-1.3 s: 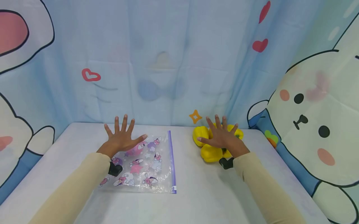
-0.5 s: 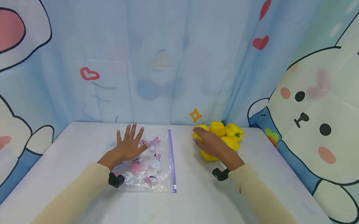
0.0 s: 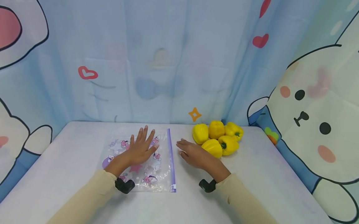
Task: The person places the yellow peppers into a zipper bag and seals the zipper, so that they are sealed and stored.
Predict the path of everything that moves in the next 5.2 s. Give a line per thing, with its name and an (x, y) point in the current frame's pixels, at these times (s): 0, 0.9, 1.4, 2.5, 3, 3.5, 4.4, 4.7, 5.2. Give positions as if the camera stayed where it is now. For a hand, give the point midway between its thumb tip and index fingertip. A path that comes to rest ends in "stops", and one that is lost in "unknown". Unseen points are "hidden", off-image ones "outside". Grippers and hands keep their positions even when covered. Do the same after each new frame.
left hand: (166, 137) (174, 151) (173, 154) (174, 155) (173, 159) (168, 155) (156, 148) (155, 148) (154, 149)
right hand: (188, 148) (182, 158) stops

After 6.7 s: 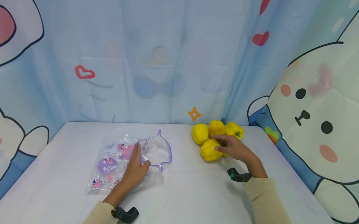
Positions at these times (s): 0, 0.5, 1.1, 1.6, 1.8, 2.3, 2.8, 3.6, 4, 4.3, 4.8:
clear printed zipper bag: (131, 160) (131, 160) (131, 160) (133, 159) (133, 159) (133, 159) (133, 160) (136, 162) (136, 162) (135, 162) (139, 162)
yellow bell pepper: (211, 151) (207, 150) (202, 150) (197, 149) (196, 150) (193, 151) (187, 151) (175, 158) (174, 158) (173, 159) (171, 162)
right hand: (222, 141) (218, 142) (214, 142) (209, 141) (208, 142) (205, 142) (199, 142) (188, 149) (187, 151) (186, 151) (183, 154)

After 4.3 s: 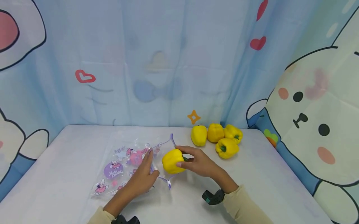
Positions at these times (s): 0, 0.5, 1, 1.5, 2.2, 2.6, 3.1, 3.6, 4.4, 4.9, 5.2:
right hand: (186, 153) (184, 156) (185, 155) (183, 156) (185, 152) (190, 150) (205, 140) (222, 132) (239, 133) (248, 135) (244, 138)

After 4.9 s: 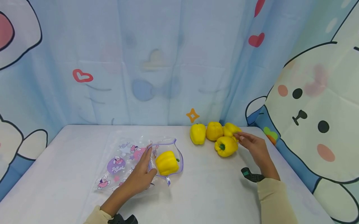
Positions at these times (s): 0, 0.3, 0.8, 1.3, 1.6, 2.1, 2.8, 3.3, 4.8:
yellow bell pepper: (226, 146) (226, 146) (222, 147) (219, 148) (218, 148) (209, 149) (199, 150) (193, 154) (175, 159)
right hand: (247, 133) (244, 136) (238, 140) (234, 143) (233, 143) (224, 144) (216, 144) (209, 146) (193, 149)

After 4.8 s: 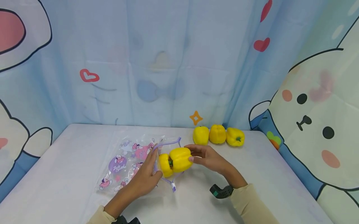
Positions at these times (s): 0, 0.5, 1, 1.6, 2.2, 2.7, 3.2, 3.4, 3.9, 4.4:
yellow bell pepper: (165, 166) (165, 166) (165, 166) (159, 169) (147, 169) (136, 169) (133, 170) stops
yellow bell pepper: (181, 160) (179, 160) (176, 161) (171, 162) (166, 164) (163, 167) (163, 168) (163, 167) (161, 164) (161, 164)
left hand: (170, 156) (170, 156) (169, 155) (168, 153) (167, 153) (167, 153) (165, 151) (164, 150) stops
right hand: (196, 151) (194, 151) (192, 153) (187, 153) (182, 158) (179, 161) (181, 160) (184, 156) (197, 145) (211, 136)

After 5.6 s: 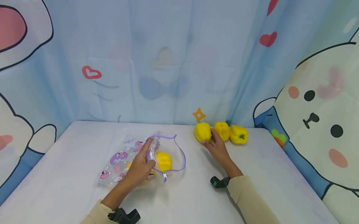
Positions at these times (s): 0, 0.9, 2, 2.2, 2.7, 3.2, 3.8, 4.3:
yellow bell pepper: (130, 166) (130, 167) (129, 166) (128, 167) (128, 167) (128, 166) (124, 166) (119, 167)
yellow bell pepper: (163, 162) (163, 162) (163, 161) (162, 161) (162, 162) (160, 162) (155, 162) (148, 166)
yellow bell pepper: (203, 133) (200, 130) (190, 145) (187, 151) (184, 156) (178, 158) (171, 155) (165, 156)
right hand: (215, 133) (215, 128) (209, 140) (205, 145) (201, 150) (195, 151) (189, 151) (184, 152)

